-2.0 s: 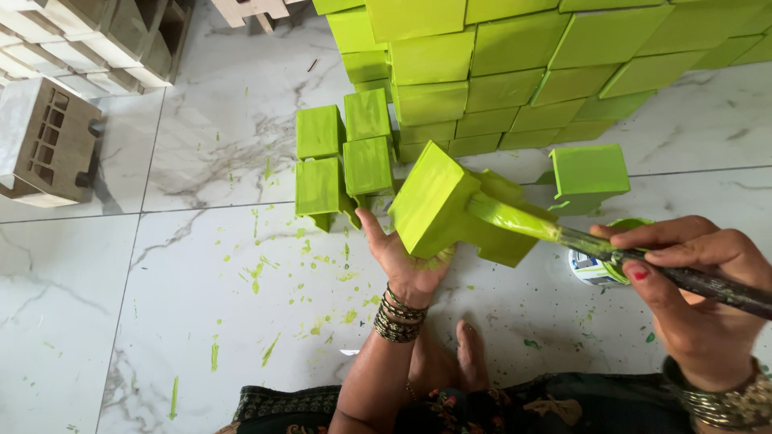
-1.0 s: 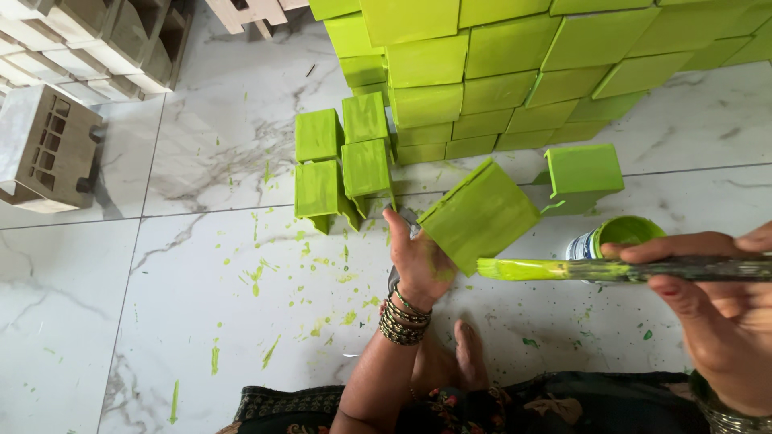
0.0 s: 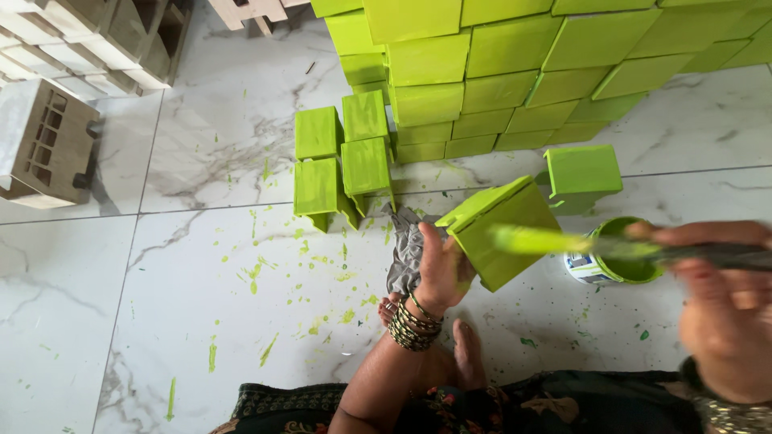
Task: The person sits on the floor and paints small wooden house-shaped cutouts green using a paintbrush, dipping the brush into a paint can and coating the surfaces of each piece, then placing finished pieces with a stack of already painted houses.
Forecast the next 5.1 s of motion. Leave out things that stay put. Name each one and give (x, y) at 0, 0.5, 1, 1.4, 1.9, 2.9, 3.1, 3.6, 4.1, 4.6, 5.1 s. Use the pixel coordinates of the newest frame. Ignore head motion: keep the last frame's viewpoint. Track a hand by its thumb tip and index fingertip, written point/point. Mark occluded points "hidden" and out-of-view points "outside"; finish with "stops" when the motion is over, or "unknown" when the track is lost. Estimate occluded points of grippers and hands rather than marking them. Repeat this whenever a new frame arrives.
green wooden house cutout: (502, 227) (503, 237) (490, 216) (484, 216) (471, 214) (459, 209) (454, 205) (461, 196) (491, 215) (495, 214) (497, 204)
paintbrush: (633, 250) (660, 217) (639, 276) (614, 312) (626, 323) (604, 315) (592, 331) (655, 274) (633, 282) (622, 289) (641, 281)
left hand: (419, 225)/(494, 212) (430, 236)/(501, 217) (406, 218)/(489, 198) (405, 215)/(486, 197) (386, 209)/(472, 189) (365, 222)/(445, 183) (358, 221)/(436, 179) (365, 209)/(449, 180) (402, 208)/(480, 197) (421, 232)/(488, 219) (492, 300)/(508, 265)
right hand: (709, 254)/(693, 235) (727, 230)/(708, 221) (678, 275)/(664, 255) (612, 318)/(638, 307) (616, 332)/(638, 314) (555, 312)/(590, 297) (542, 331)/(569, 314) (608, 279)/(634, 260) (681, 294)/(667, 273) (676, 298)/(668, 285) (699, 292)/(672, 272)

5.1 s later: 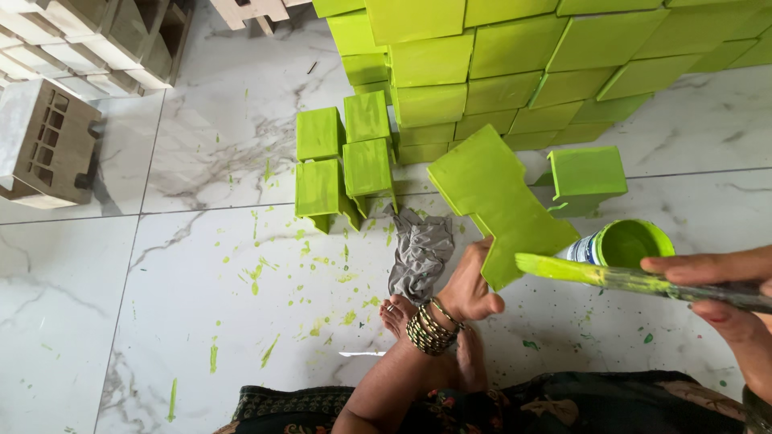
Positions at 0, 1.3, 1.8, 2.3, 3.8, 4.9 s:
green wooden house cutout: (499, 205) (548, 248) (535, 260) (545, 263) (472, 206) (462, 199)
paintbrush: (645, 283) hidden (650, 267) (677, 230) (680, 239) (670, 307)
left hand: (495, 302)/(510, 266) (559, 393)/(563, 309) (561, 369)/(559, 298) (505, 312)/(526, 242) (382, 221)/(455, 188) (351, 190)/(435, 161)

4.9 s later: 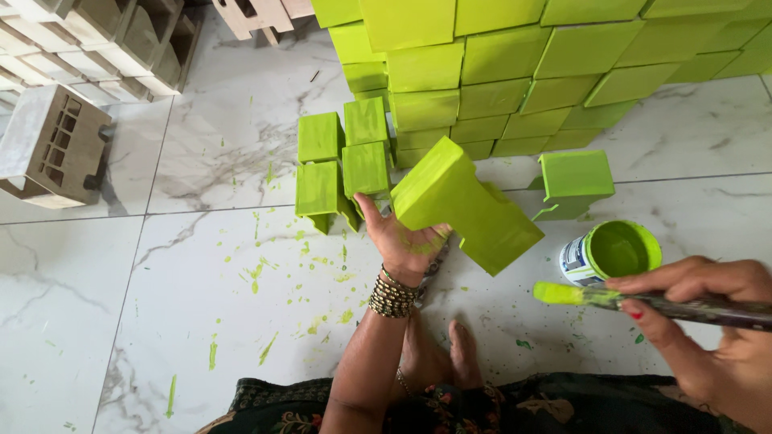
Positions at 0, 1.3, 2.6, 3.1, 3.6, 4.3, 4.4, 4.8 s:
green wooden house cutout: (458, 203) (389, 176) (274, 144) (276, 142) (262, 161) (269, 147) (267, 131) (300, 89)
paintbrush: (657, 305) (641, 258) (626, 290) (621, 285) (609, 278) (609, 279) (613, 281) (639, 306)
left hand: (351, 193)/(433, 166) (323, 195)/(378, 163) (214, 154)/(259, 154) (216, 152)/(263, 164) (215, 173)/(263, 151) (230, 149)/(257, 137) (235, 129)/(263, 121) (293, 81)/(316, 91)
right hand: (635, 302)/(668, 282) (654, 250)/(663, 248) (635, 281)/(624, 276) (631, 276)/(619, 270) (622, 274)/(618, 270) (615, 267)/(630, 262) (613, 263)/(623, 258) (619, 272)/(616, 265)

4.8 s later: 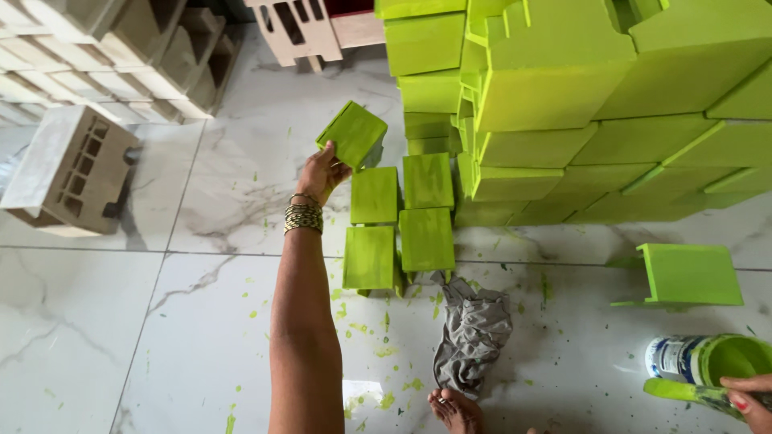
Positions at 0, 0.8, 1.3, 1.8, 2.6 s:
green wooden house cutout: (353, 135) (381, 140) stops
paintbrush: (714, 398) (659, 346) (657, 328) outside outside
green wooden house cutout: (689, 276) (689, 276) (689, 276) (689, 276) (646, 263)
left hand: (336, 114)/(358, 124) (369, 109)/(379, 134) (345, 111)/(363, 142) (432, 215)/(424, 187) (605, 212)/(619, 234)
right hand: (689, 354)/(683, 344) (659, 351)/(665, 353) (664, 333)/(691, 342) (678, 409)/(695, 409) outside

